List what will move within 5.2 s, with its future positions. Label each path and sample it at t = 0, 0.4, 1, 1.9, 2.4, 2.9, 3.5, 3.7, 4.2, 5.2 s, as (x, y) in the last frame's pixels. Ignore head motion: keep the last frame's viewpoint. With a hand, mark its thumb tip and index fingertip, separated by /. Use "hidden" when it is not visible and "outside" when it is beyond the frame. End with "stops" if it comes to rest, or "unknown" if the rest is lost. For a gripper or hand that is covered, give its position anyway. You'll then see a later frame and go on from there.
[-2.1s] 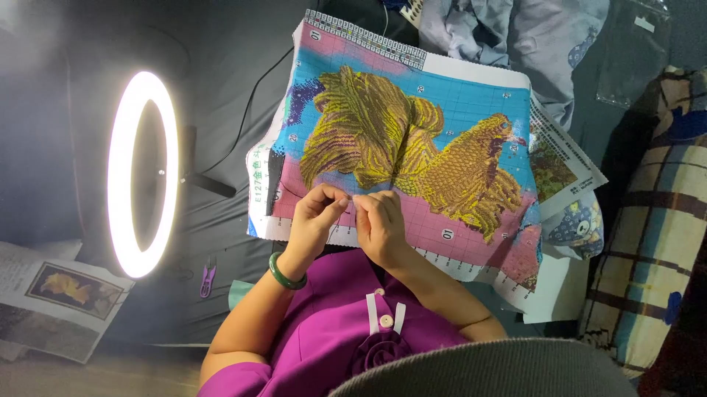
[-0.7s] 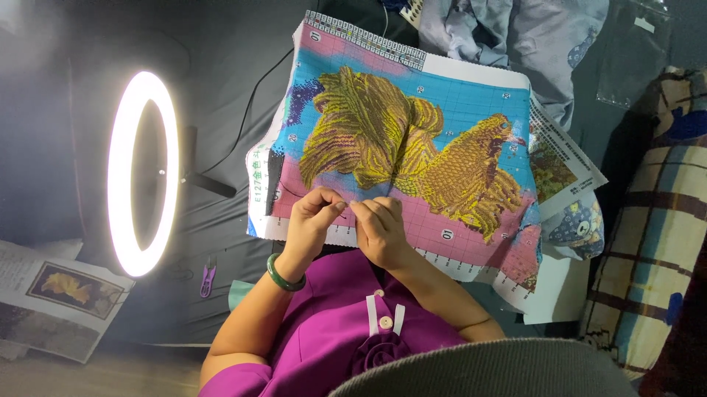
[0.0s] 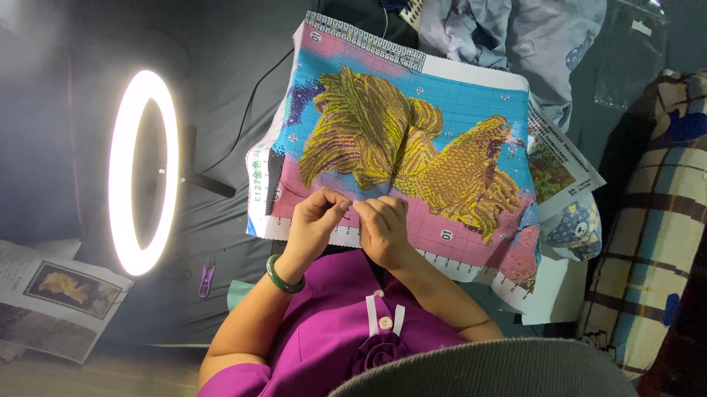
black embroidery thread: (300, 198) (305, 197) (307, 197) (307, 199) (305, 199) (308, 201) (319, 216) (319, 217) (322, 223) (324, 234)
sewing needle: (352, 202) (356, 202) (363, 195) (354, 202) (361, 190) (332, 194) (327, 203) hidden hidden hidden
left hand: (347, 205)/(348, 206) (350, 205)/(354, 207) (356, 204)/(355, 210) (350, 206)/(351, 206) (346, 202)/(346, 206) (311, 214)/(309, 180) (328, 203)/(330, 200) (325, 204)/(327, 204) (322, 203)/(324, 206) (328, 207)/(331, 214)
right hand: (364, 208)/(355, 203) (363, 196)/(361, 205) (373, 190)/(373, 199) (359, 200)/(364, 207) (368, 185)/(369, 200) (340, 191)/(342, 199) (329, 202)/(329, 200) (325, 209)/(324, 212) (336, 209)/(324, 203) (325, 196)/(322, 206)

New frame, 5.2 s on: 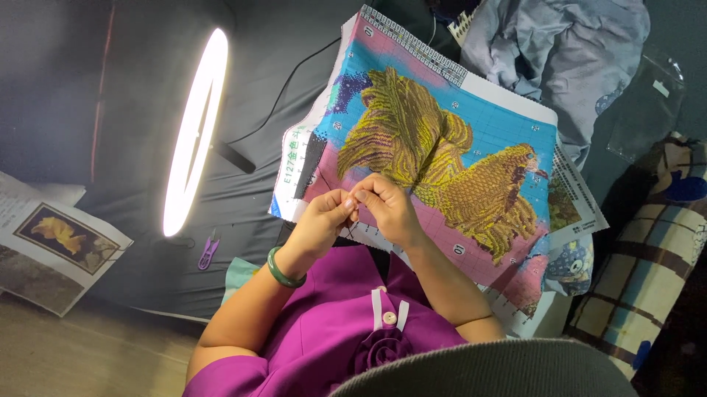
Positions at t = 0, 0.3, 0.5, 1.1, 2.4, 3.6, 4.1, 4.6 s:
right hand: (360, 188)/(354, 198) (359, 188)/(356, 200) (361, 189)/(359, 202) (362, 193)/(361, 205) (364, 195)/(361, 204) (374, 192)/(372, 200) (366, 192)/(362, 196) (361, 197)/(360, 196)

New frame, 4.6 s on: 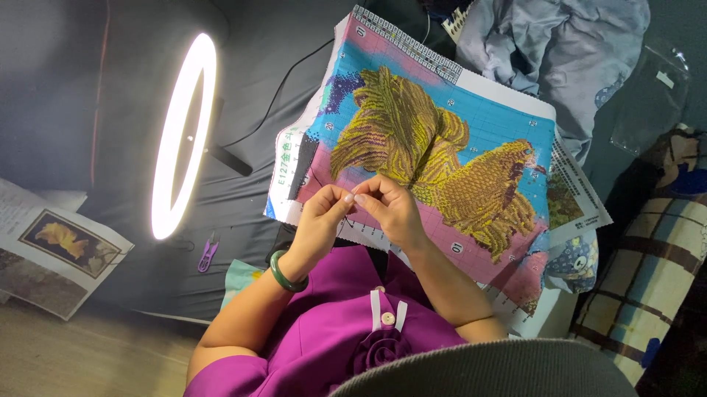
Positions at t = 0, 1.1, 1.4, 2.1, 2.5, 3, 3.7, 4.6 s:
black embroidery thread: (347, 219) (336, 210) (336, 210) (350, 223) (348, 223) (349, 223) (349, 222) (309, 190)
sewing needle: (352, 195) (356, 197) (356, 197) (357, 198) (356, 200) (358, 200) (358, 200) (316, 222)
left hand: (354, 196)/(354, 201) (353, 201)/(348, 207) (354, 201)/(349, 207) (355, 201)/(353, 207) (355, 203)/(352, 207) (356, 203)/(357, 208) (357, 202)/(355, 208) (308, 228)/(308, 233)
right hand: (355, 196)/(354, 195) (362, 201)/(360, 200) (363, 200)/(362, 200) (358, 198)/(359, 198) (359, 202)/(357, 203) (365, 204)/(364, 206) (363, 202)/(363, 203) (329, 216)/(336, 225)

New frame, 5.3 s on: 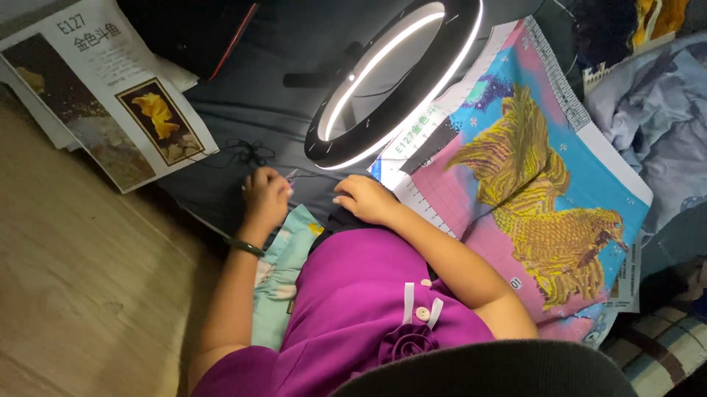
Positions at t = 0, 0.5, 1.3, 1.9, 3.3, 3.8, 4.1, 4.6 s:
purple thread snips: (286, 182) (290, 196) (474, 208) (488, 203) (476, 208) (477, 206) (483, 214) (475, 214)
left hand: (288, 193)/(283, 191) (290, 217)/(290, 215) (474, 216)/(471, 217) (463, 202)/(454, 206) (468, 206)/(468, 203) stops
right hand: (337, 196)/(337, 189) (351, 223)/(342, 218) (482, 181)/(468, 183) (467, 191)/(464, 201) (467, 209)/(474, 201) (471, 205)/(474, 200) (472, 211)/(474, 203) (462, 213)/(467, 205)

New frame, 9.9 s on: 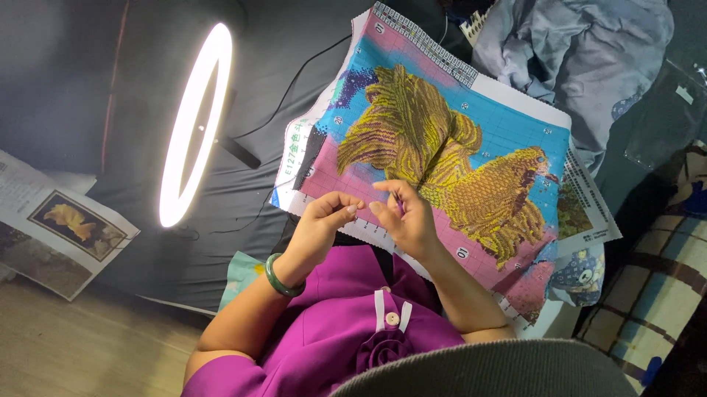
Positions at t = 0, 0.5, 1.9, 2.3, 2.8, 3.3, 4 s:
purple thread snips: (399, 203) (387, 208) (363, 211) (241, 250) (219, 252) stops
black embroidery thread: (263, 207) (263, 208) hidden hidden (282, 256) (296, 248) (262, 214)
sewing needle: hidden hidden hidden (155, 259) (214, 243) (244, 235) hidden
left hand: (357, 209)/(363, 205) (359, 211)/(361, 213) (316, 206)/(319, 203) (208, 272)/(210, 250) (274, 251)/(271, 252) (298, 247)/(298, 249) (223, 212)/(228, 208)
right hand: (375, 203)/(378, 191) (368, 202)/(367, 207) (375, 178)/(343, 198) (245, 257)/(238, 240) (287, 266)/(282, 256) (302, 251)/(300, 251) (284, 271)/(284, 273)

